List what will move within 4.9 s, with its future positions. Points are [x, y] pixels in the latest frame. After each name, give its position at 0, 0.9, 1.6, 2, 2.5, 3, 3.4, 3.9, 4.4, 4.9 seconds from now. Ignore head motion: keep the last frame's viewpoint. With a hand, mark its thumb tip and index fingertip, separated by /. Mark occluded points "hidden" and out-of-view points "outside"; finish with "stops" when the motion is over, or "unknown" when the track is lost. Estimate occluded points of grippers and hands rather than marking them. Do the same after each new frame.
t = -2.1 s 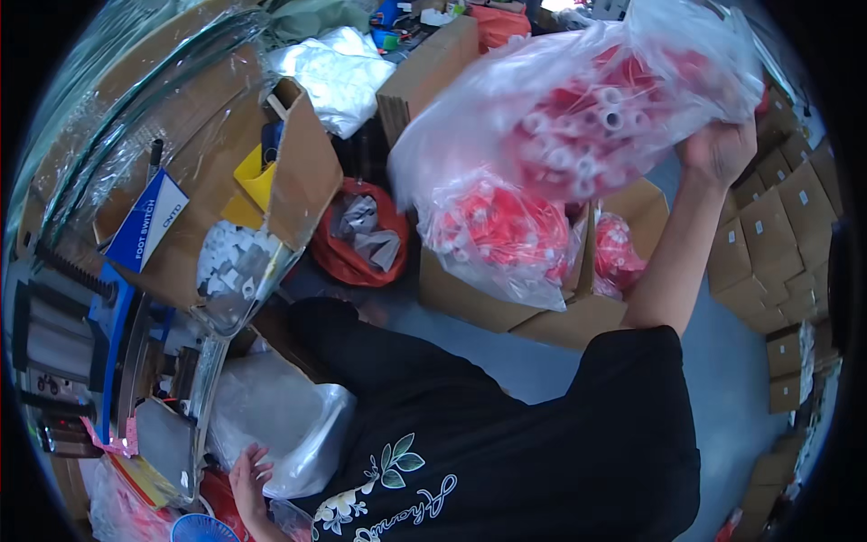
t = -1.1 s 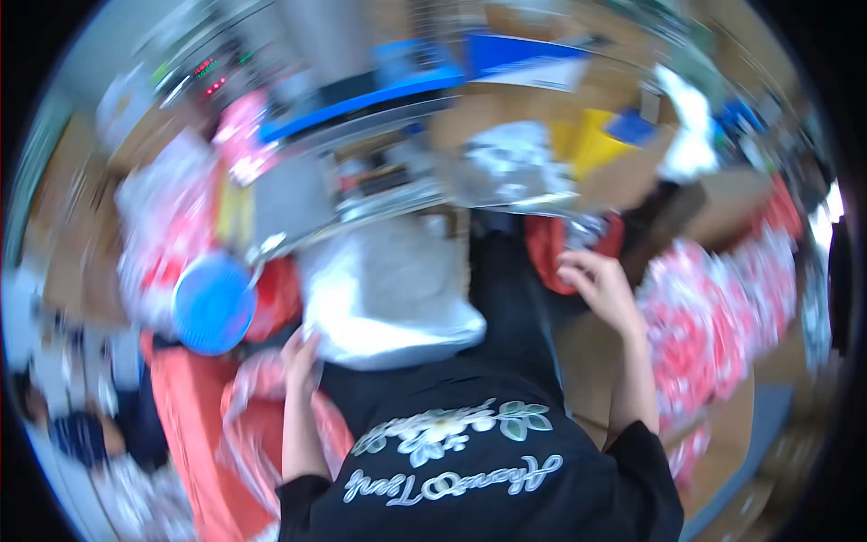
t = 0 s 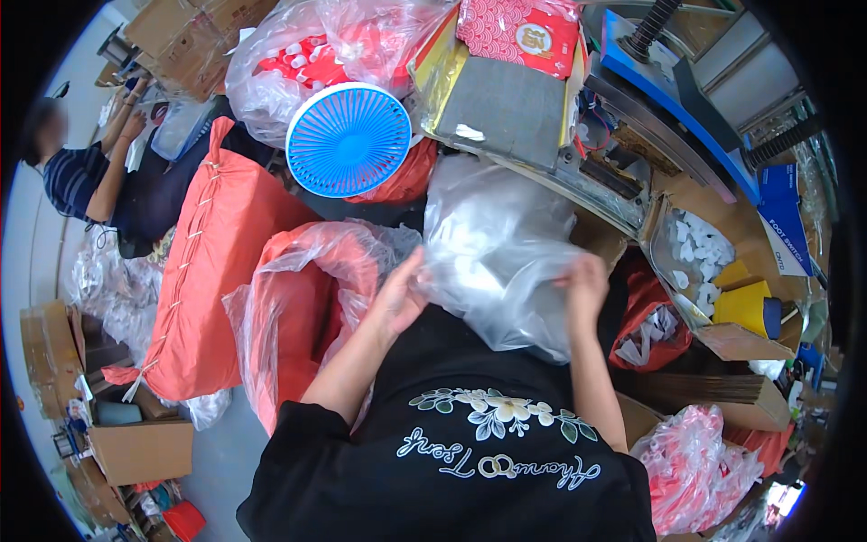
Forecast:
large clear plastic liner bag: [499, 257] [500, 268] [514, 272] [516, 291] [517, 288] [518, 281] [523, 274] [535, 243] [538, 237] [545, 242]
left hand: [418, 250]/[437, 257] [384, 241]/[401, 238] [456, 179]/[430, 181] [520, 149]/[509, 127] [584, 140]/[582, 120] [541, 151]/[537, 134] [521, 178]/[521, 166] [337, 304]/[334, 303] [358, 257]/[348, 266] [353, 280]/[343, 286]
right hand: [578, 258]/[574, 258] [544, 390]/[547, 375] [615, 270]/[611, 278] [628, 272]/[637, 266] [620, 281]/[624, 277] [534, 292]/[532, 277] [548, 260]/[549, 252] [557, 255]/[554, 254] [567, 274]/[565, 271] [567, 290]/[561, 283]

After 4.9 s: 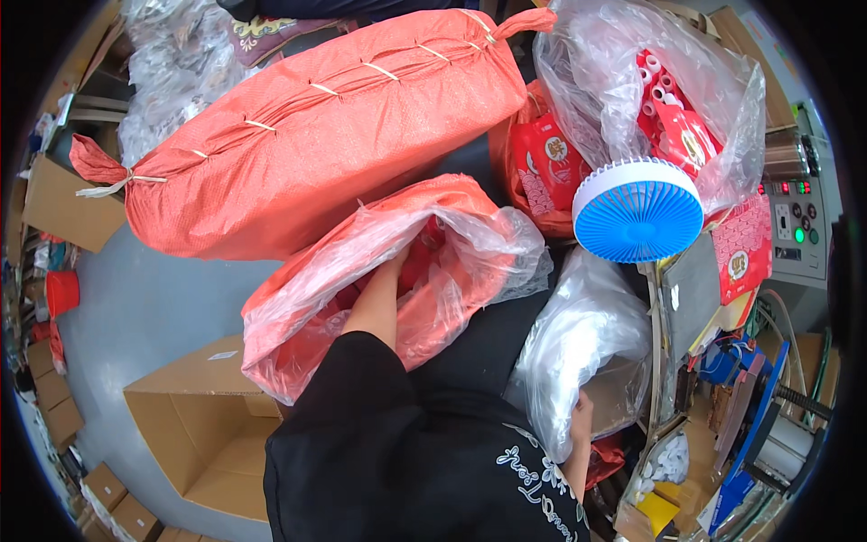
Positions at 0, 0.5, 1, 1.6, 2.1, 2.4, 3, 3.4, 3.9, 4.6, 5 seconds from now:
large clear plastic liner bag: [583, 352] [600, 352] stops
stack of flat red pouches: [413, 264] [422, 303] [549, 433] [571, 454] [553, 419] [567, 434] [596, 456] [608, 489] [607, 471] [660, 474] [632, 493]
left hand: [417, 234]/[397, 226] [407, 286]/[397, 252] [520, 359]/[522, 350] [601, 355]/[575, 373] [551, 358]/[541, 361] [572, 336]/[557, 359] [576, 395]/[573, 382] [575, 452]/[578, 422] [596, 435]/[591, 404] [617, 415]/[621, 392] [599, 456]/[640, 388]
right hand: [566, 398]/[565, 389] [568, 382]/[567, 368] [550, 412]/[560, 387] [569, 432]/[575, 393] [571, 405]/[580, 370] [577, 417]/[584, 376] [609, 468]/[612, 387] [573, 494]/[634, 419] [595, 448]/[610, 426] [620, 465]/[650, 473] [628, 457]/[615, 430]

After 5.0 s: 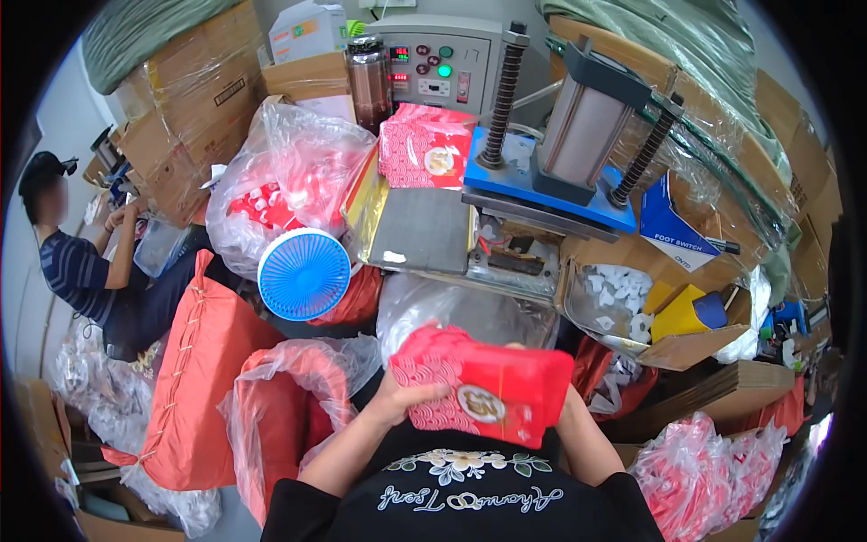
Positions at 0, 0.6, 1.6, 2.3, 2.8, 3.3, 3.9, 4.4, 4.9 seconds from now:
stack of flat red pouches: [481, 386] [468, 354] [369, 215] [420, 171] [429, 173] [416, 180] [433, 194] stops
red printed pouch: hidden hidden hidden hidden hidden hidden [469, 272] [503, 328] [510, 299]
white plastic spout: hidden hidden hidden hidden hidden hidden [594, 284] [527, 292] hidden
left hand: [446, 393]/[437, 323] [436, 388]/[400, 296] [345, 244]/[300, 190] [410, 173]/[389, 132] [434, 191]/[446, 158] [419, 218]/[421, 209] [452, 287]/[459, 276] [495, 326]/[493, 329] [505, 275]/[507, 282]
right hand: [519, 356]/[494, 355] [590, 311]/[593, 318] [709, 292]/[709, 290] [699, 296]/[702, 290] [641, 314]/[642, 310] [608, 299]/[608, 288] [590, 292]/[594, 277] [530, 305]/[528, 291] [595, 318]/[599, 315]

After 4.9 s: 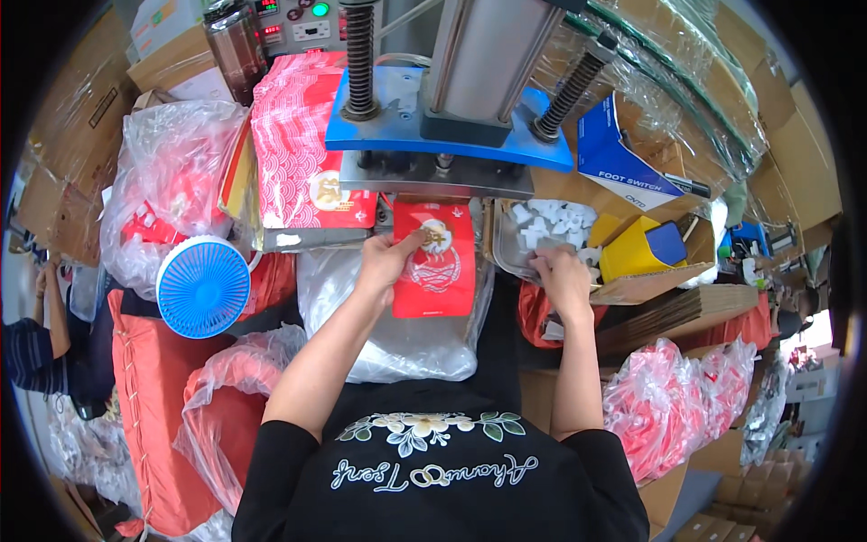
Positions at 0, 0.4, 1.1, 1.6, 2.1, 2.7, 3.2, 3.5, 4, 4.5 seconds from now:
red printed pouch: [433, 257] [409, 308] [409, 308] [409, 308] [409, 308] hidden hidden hidden hidden hidden
red printed pouch: [320, 196] [340, 229] [427, 280] [430, 257] [430, 257] hidden hidden hidden hidden hidden
red printed pouch: hidden hidden [321, 196] [321, 196] [369, 258] [436, 264] [440, 254] [440, 254] hidden hidden
red printed pouch: hidden hidden hidden hidden [319, 197] [319, 197] [321, 203] [362, 244] [429, 275] [437, 248]
white plastic spout: hidden hidden hidden hidden [482, 237] [438, 197] hidden hidden hidden hidden
white plastic spout: hidden hidden hidden hidden hidden hidden [547, 226] [514, 232] [439, 212] hidden
left hand: [424, 230]/[428, 236] [338, 257]/[338, 230] [420, 275]/[419, 279] [402, 228]/[389, 213] [362, 282]/[365, 272] [420, 248]/[424, 253] [357, 237]/[335, 202] [346, 268]/[347, 260] [418, 265]/[418, 272] [375, 224]/[356, 197]
right hand: [538, 259]/[542, 255] [543, 239]/[545, 232] [469, 243]/[473, 219] [534, 237]/[536, 229] [484, 247]/[483, 228] [513, 221]/[516, 207] [545, 230]/[550, 217] [516, 241]/[516, 222] [484, 227]/[484, 213] [534, 219]/[535, 204]

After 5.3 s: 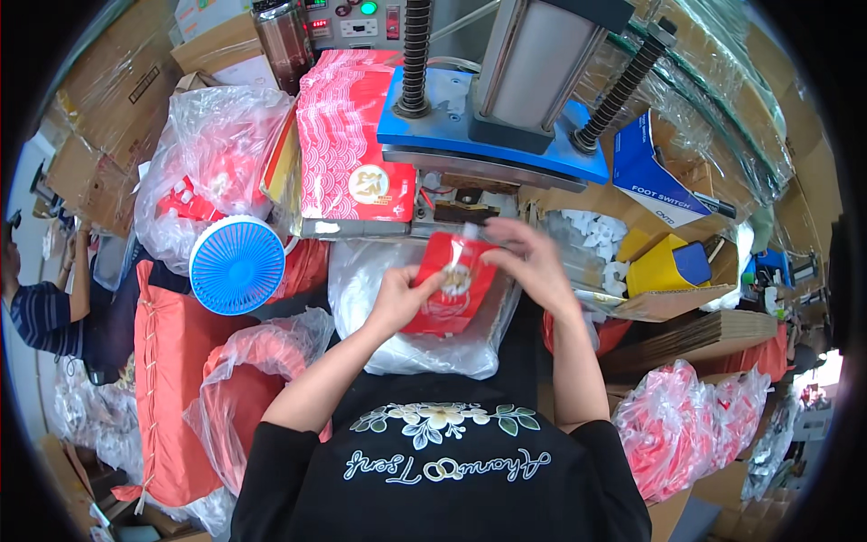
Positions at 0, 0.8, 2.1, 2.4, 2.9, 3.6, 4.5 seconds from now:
red printed pouch: [451, 285] [467, 254] hidden hidden hidden hidden hidden
red printed pouch: [358, 190] [363, 223] [464, 253] [464, 253] hidden hidden hidden
red printed pouch: hidden hidden [355, 186] [371, 234] [450, 279] [464, 254] hidden
red printed pouch: hidden hidden hidden hidden [359, 193] [366, 213] [461, 302]
white plastic spout: hidden hidden [550, 236] [528, 233] [469, 223] hidden hidden
white plastic spout: hidden hidden hidden hidden hidden [548, 247] [479, 265]
left hand: [443, 279]/[441, 283] [361, 250]/[360, 228] [426, 221]/[406, 199] [370, 255]/[372, 246] [440, 267]/[438, 272] [377, 249]/[367, 213] [445, 295]/[447, 296]
right hand: [495, 253]/[497, 230] [582, 253]/[585, 247] [549, 237]/[545, 225] [527, 242]/[532, 225] [503, 246]/[508, 225] [550, 251]/[553, 235] [486, 263]/[471, 253]

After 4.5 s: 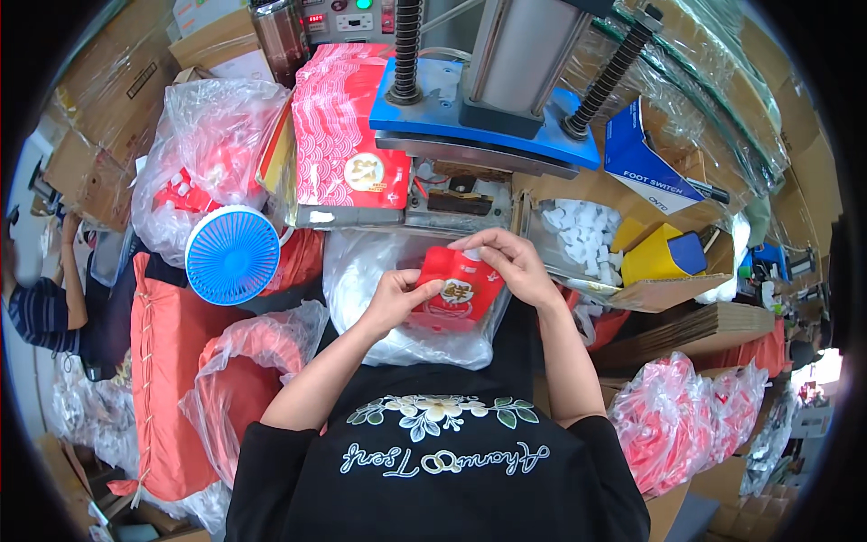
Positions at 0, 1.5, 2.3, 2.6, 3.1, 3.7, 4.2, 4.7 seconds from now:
red printed pouch: [352, 178] [440, 285] [456, 239] [456, 239] hidden hidden hidden hidden
red printed pouch: hidden [353, 178] [355, 195] [384, 234] [453, 257] [458, 244] hidden hidden
red printed pouch: hidden hidden hidden [349, 178] [349, 178] [364, 205] [439, 270] [461, 245]
white plastic spout: hidden hidden [563, 243] [511, 231] [463, 193] hidden hidden hidden
white plastic spout: hidden hidden hidden hidden hidden [559, 221] [464, 252] hidden
left hand: [439, 284]/[442, 285] [426, 277]/[426, 275] [373, 227]/[358, 198] [384, 255]/[386, 249] [442, 240]/[443, 245] [371, 231]/[359, 207] [420, 280]/[423, 275] [444, 219]/[450, 227]
right hand: [480, 251]/[464, 242] [468, 255]/[468, 238] [562, 246]/[560, 231] [508, 238]/[519, 224] [528, 219]/[538, 203] [556, 224]/[561, 212] [468, 259]/[470, 239] [564, 246]/[569, 236]

